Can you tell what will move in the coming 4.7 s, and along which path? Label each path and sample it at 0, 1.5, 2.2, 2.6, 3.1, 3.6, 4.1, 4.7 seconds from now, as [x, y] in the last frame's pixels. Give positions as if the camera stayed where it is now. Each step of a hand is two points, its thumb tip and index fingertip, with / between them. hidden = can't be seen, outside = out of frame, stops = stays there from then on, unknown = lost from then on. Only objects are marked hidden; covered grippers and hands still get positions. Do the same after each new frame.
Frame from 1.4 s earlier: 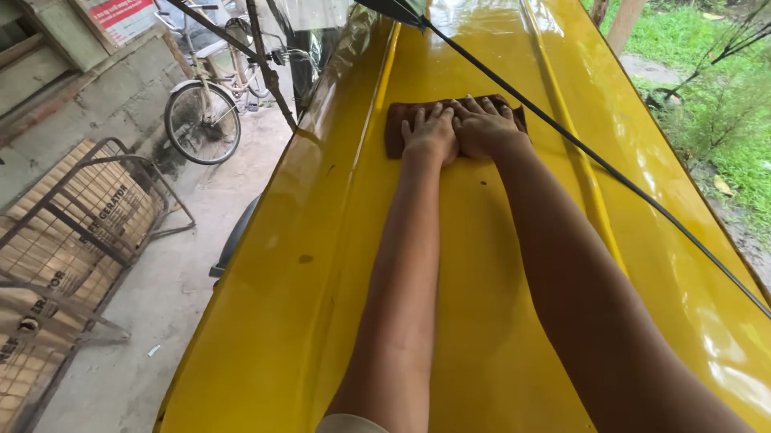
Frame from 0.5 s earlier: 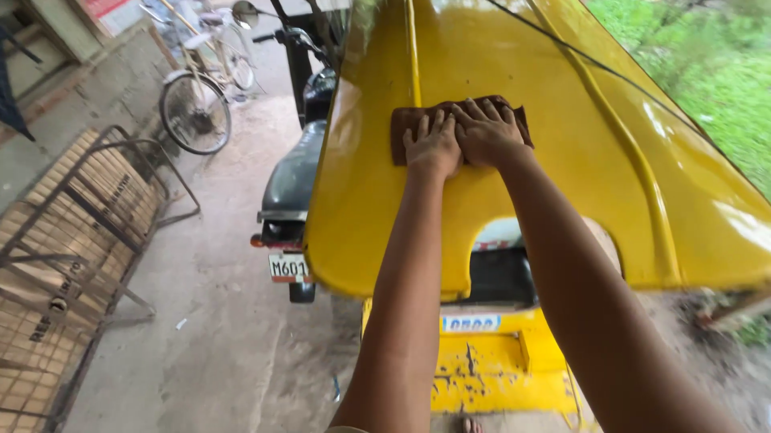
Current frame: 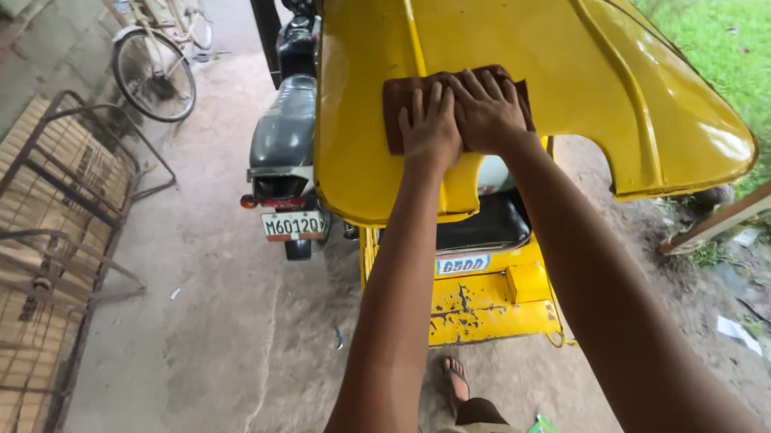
brown cleaning cloth: [457, 109] [407, 12] [487, 120] [519, 100] [534, 44] [525, 42] [488, 105] [459, 92]
left hand: [449, 129]/[447, 86] [398, 18]/outside [478, 135]/[481, 98] [511, 116]/[516, 76] [532, 47]/[529, 22] [518, 56]/[516, 27] [477, 125]/[476, 87] [449, 108]/[445, 73]
right hand: [454, 112]/[448, 83] [409, 20]/[397, 2] [486, 133]/[484, 98] [518, 111]/[520, 72] [537, 52]/[530, 25] [524, 48]/[514, 28] [484, 105]/[479, 78] [456, 98]/[447, 75]

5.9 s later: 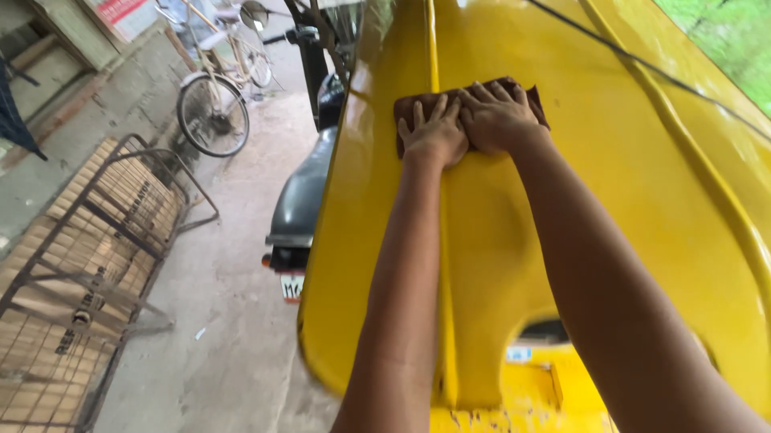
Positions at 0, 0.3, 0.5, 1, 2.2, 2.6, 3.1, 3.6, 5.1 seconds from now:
brown cleaning cloth: [470, 118] [466, 181] [455, 230] [458, 247] [429, 79] [440, 64] [457, 103] [491, 196] [437, 94]
left hand: [455, 131]/[457, 97] [454, 205]/[453, 155] [444, 259]/[443, 203] [442, 268]/[449, 217] [417, 89]/[420, 65] [429, 77]/[429, 50] [445, 116]/[446, 84] [474, 222]/[480, 169] [427, 104]/[427, 76]
right hand: [466, 118]/[458, 92] [464, 182]/[459, 149] [456, 236]/[448, 203] [457, 252]/[457, 210] [426, 86]/[422, 67] [438, 74]/[431, 55] [454, 107]/[448, 83] [491, 202]/[484, 171] [434, 99]/[430, 82]

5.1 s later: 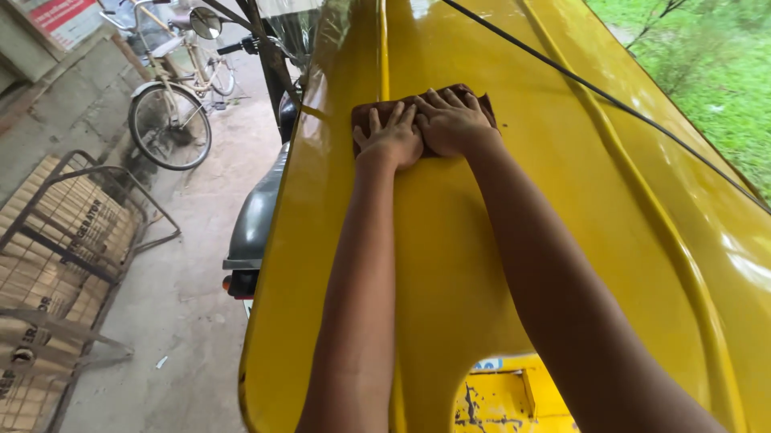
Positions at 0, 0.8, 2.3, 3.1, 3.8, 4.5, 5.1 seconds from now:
brown cleaning cloth: [423, 123] [439, 150] [437, 203] [404, 104] [445, 244] [611, 247] [666, 163]
left hand: [413, 134]/[411, 104] [427, 168]/[424, 129] [423, 225]/[422, 177] [396, 118]/[394, 84] [434, 276]/[435, 214] [606, 273]/[624, 212] [683, 171]/[674, 132]
right hand: [419, 128]/[414, 109] [434, 145]/[431, 119] [433, 204]/[426, 178] [406, 114]/[400, 91] [442, 240]/[444, 198] [619, 243]/[636, 196] [672, 163]/[653, 143]

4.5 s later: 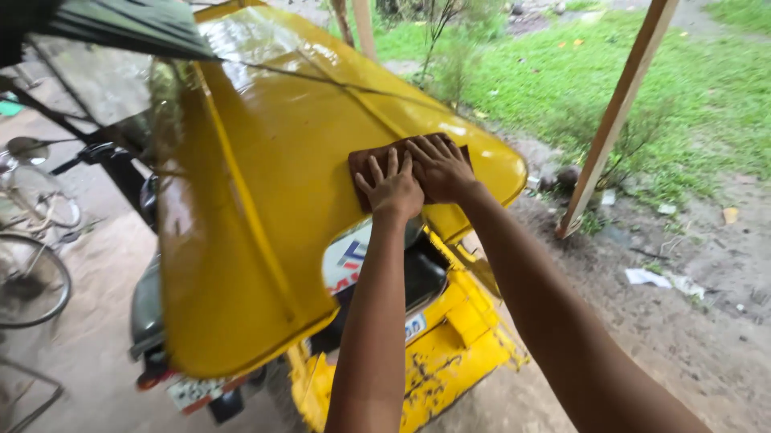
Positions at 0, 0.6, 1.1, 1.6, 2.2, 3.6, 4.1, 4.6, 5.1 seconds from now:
brown cleaning cloth: [411, 173] [428, 123] [425, 122] [443, 123] [438, 113] [325, 67] [299, 63] [308, 66] [333, 68]
left hand: [411, 186]/[406, 151] [434, 123]/[423, 105] [433, 122]/[417, 104] [447, 127]/[439, 119] [438, 119]/[421, 104] [328, 62]/[311, 60] [302, 61]/[286, 61] [310, 61]/[296, 63] [337, 66]/[322, 63]
right hand: [413, 169]/[410, 142] [432, 122]/[420, 116] [430, 120]/[420, 110] [456, 128]/[451, 114] [452, 120]/[439, 104] [326, 64]/[315, 61] [300, 59]/[289, 59] [311, 63]/[297, 62] [339, 67]/[325, 61]

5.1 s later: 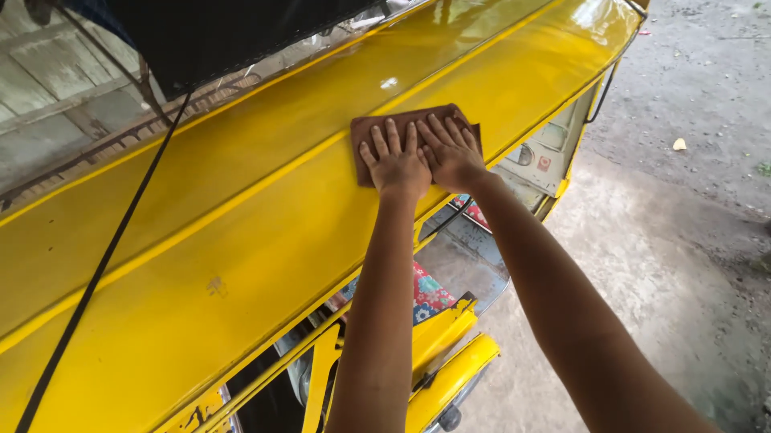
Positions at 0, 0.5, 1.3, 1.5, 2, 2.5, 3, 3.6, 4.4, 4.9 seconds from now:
brown cleaning cloth: [416, 147] [433, 91] [436, 74] [449, 98] [461, 112] [459, 54] [457, 37] [494, 82] [497, 26] [498, 20]
left hand: [421, 151]/[411, 124] [436, 91]/[423, 72] [436, 74]/[423, 60] [454, 100]/[439, 81] [468, 117]/[454, 93] [465, 55]/[449, 39] [461, 36]/[445, 25] [501, 85]/[485, 68] [506, 27]/[487, 11] [504, 21]/[485, 10]
right hand: [421, 154]/[421, 124] [436, 90]/[432, 69] [437, 69]/[430, 53] [457, 98]/[448, 75] [470, 118]/[462, 90] [465, 50]/[455, 33] [461, 31]/[449, 22] [504, 83]/[492, 61] [505, 25]/[493, 7] [504, 16]/[487, 6]

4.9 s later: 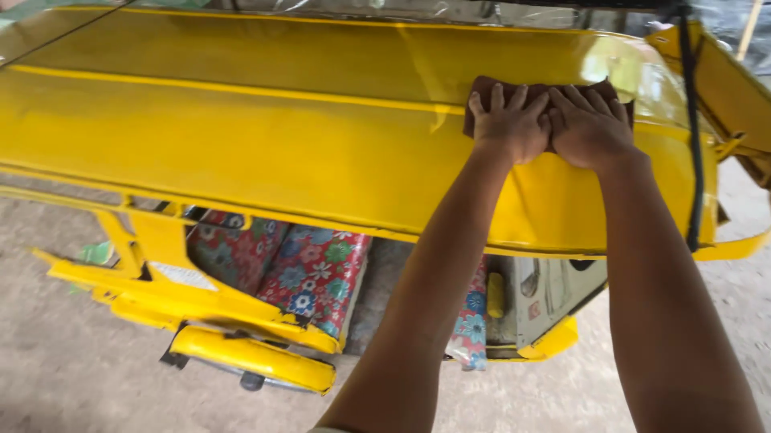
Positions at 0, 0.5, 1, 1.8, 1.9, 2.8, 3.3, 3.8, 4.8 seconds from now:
brown cleaning cloth: [549, 115] [356, 137] [296, 172] [292, 91] [295, 89] [223, 176] [227, 124] [241, 82] [137, 153]
left hand: [547, 121]/[546, 92] [352, 145]/[351, 116] [291, 185]/[292, 152] [285, 96]/[290, 72] [287, 93]/[292, 70] [217, 189]/[226, 160] [212, 118]/[225, 99] [225, 83]/[238, 64] [127, 156]/[135, 128]
right hand: [552, 115]/[553, 89] [355, 138]/[358, 107] [295, 180]/[300, 148] [291, 87]/[302, 68] [298, 89]/[304, 68] [218, 183]/[233, 152] [216, 119]/[238, 96] [233, 81]/[248, 60] [134, 156]/[141, 126]

